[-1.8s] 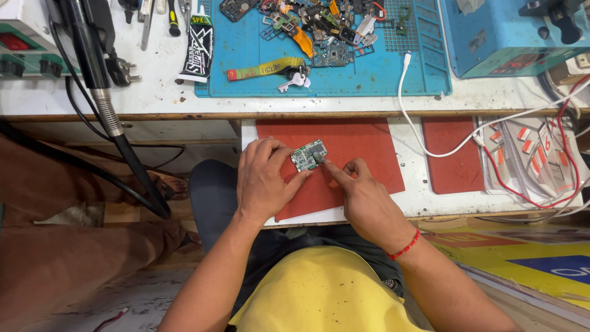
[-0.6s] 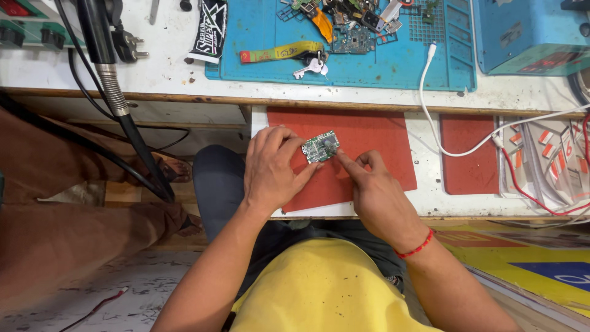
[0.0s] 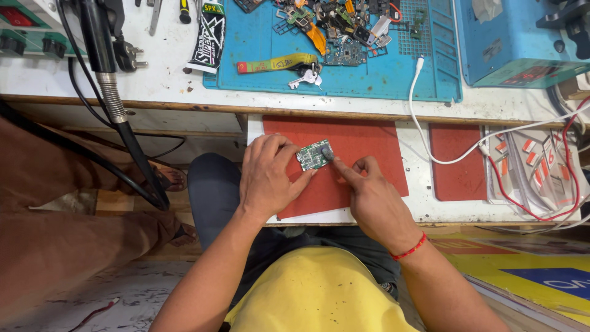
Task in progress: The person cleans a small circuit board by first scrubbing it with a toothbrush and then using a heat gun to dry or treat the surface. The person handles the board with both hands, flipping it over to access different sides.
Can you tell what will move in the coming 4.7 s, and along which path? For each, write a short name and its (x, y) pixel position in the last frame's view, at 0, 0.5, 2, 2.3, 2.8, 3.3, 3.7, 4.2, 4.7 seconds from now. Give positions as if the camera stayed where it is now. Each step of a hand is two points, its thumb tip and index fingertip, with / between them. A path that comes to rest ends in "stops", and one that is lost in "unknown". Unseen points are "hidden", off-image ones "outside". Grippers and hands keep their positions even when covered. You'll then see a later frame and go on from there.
purple and teal toothbrush: (331, 158) (331, 158) (325, 171) (326, 168) (324, 167) (320, 161) (330, 156) (327, 146) (326, 153)
right hand: (357, 187)/(337, 160) (360, 189)/(336, 161) (352, 197)/(331, 174) (353, 194)/(332, 171) (351, 195)/(326, 168) (345, 188)/(325, 164) (356, 189)/(334, 157) (346, 176)/(331, 147) (353, 188)/(333, 156)

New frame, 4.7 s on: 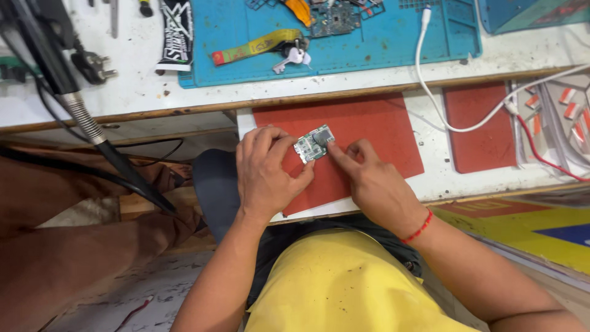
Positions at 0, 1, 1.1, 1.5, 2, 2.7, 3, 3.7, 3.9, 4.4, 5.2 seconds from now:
purple and teal toothbrush: (324, 141) (328, 137) (311, 158) (324, 140) (310, 155) (312, 149) (323, 130) (298, 142) (314, 156) (390, 127) (410, 134)
left hand: (309, 166)/(295, 145) (308, 168)/(295, 146) (308, 166)/(295, 143) (308, 166)/(292, 145) (306, 168)/(290, 144) (305, 168)/(290, 147) (306, 169)/(290, 149) (305, 172)/(286, 140) (303, 168)/(282, 138) (304, 168)/(283, 144) (70, 63)/(51, 44)
right hand: (358, 176)/(333, 143) (355, 168)/(337, 137) (349, 188)/(316, 158) (357, 178)/(332, 142) (352, 179)/(314, 153) (350, 179)/(319, 155) (360, 157)/(328, 132) (335, 169)/(302, 143) (349, 181)/(311, 155) (392, 148)/(389, 128) (389, 148)/(412, 119)

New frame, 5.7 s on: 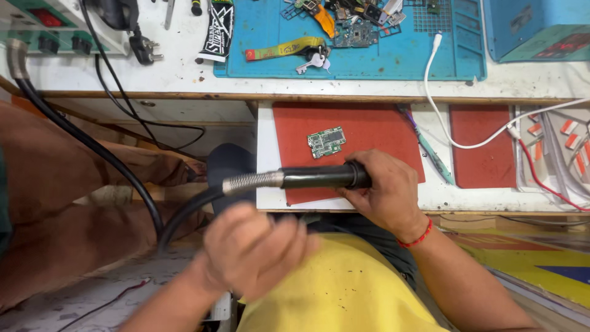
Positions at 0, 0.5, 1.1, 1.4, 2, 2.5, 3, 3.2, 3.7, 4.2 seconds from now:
small green circuit board: (326, 142) (326, 142) (322, 142) (320, 143) (317, 144) (316, 144) (319, 154) (316, 156) (316, 149) (318, 143)
black heat gun handpiece with hose: (327, 176) (254, 183) (247, 160) (245, 160) (246, 156) (259, 164) (255, 163) (257, 163) (256, 170) (250, 160)
left hand: (304, 234)/(293, 227) (271, 169)/(294, 158) (268, 143)/(278, 138) (266, 139)/(279, 138) (265, 135)/(275, 132) (286, 150)/(290, 142) (281, 148)/(287, 143) (283, 149)/(289, 145) (284, 154)/(290, 149) (274, 141)/(279, 132)
right hand: (336, 188)/(347, 162) (422, 160)/(382, 108) (345, 144)/(336, 123) (343, 146)/(335, 126) (340, 149)/(333, 127) (340, 151)/(335, 129) (340, 153)/(335, 133) (339, 155)/(335, 135) (337, 153)/(334, 133) (340, 151)/(336, 130)

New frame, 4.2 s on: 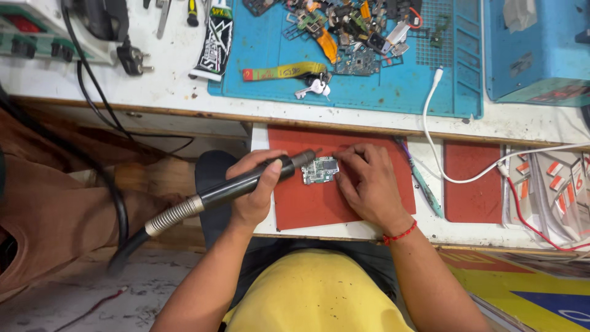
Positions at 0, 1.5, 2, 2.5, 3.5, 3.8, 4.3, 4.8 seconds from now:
black heat gun handpiece with hose: (251, 182) (254, 181) (256, 189) (254, 187) (253, 184) (250, 186) (246, 181) (261, 191)
left hand: (277, 165)/(281, 155) (281, 167)/(284, 160) (286, 179)/(290, 170) (281, 174)/(287, 169) (280, 170)/(283, 166) (278, 172)/(285, 167) (270, 165)/(276, 161) (291, 182)/(294, 174)

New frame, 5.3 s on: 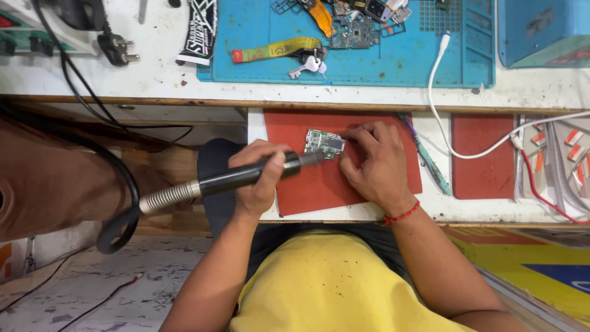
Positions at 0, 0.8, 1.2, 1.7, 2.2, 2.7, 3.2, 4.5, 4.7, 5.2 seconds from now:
small green circuit board: (324, 143) (332, 148) (331, 151) (330, 149) (326, 155) (326, 155) (325, 155) (335, 141) (333, 144) (330, 150)
left hand: (282, 158)/(286, 149) (286, 162)/(290, 153) (277, 152)/(285, 148) (286, 161)/(291, 152) (289, 152)/(288, 141) (283, 148)/(282, 139) (280, 150)/(283, 143) (281, 152)/(285, 147) (274, 147)/(276, 140) (289, 162)/(289, 153)

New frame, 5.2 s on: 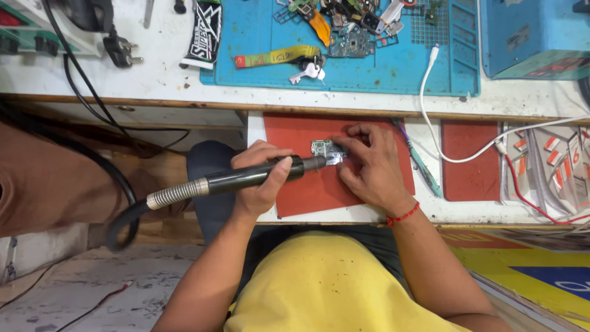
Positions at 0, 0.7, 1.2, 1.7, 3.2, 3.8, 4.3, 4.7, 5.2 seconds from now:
small green circuit board: (328, 151) (320, 152) (321, 152) (320, 150) (321, 152) (323, 149) (327, 146) (329, 147) (326, 139)
black heat gun handpiece with hose: (258, 174) (259, 166) (256, 167) (260, 170) (252, 164) (248, 162) (247, 166) (257, 166) (257, 167)
left hand: (290, 162)/(289, 153) (290, 151)/(289, 142) (287, 151)/(289, 144) (291, 156)/(291, 147) (281, 148)/(282, 140) (274, 145)/(276, 140) (276, 147)/(278, 139) (290, 151)/(287, 140) (287, 152)/(285, 142)
right hand: (344, 164)/(338, 137) (339, 159)/(337, 134) (341, 155)/(337, 136) (342, 155)/(338, 135) (340, 154)/(337, 135) (343, 155)/(343, 137) (349, 151)/(346, 132) (338, 166)/(343, 129) (341, 152)/(339, 124)

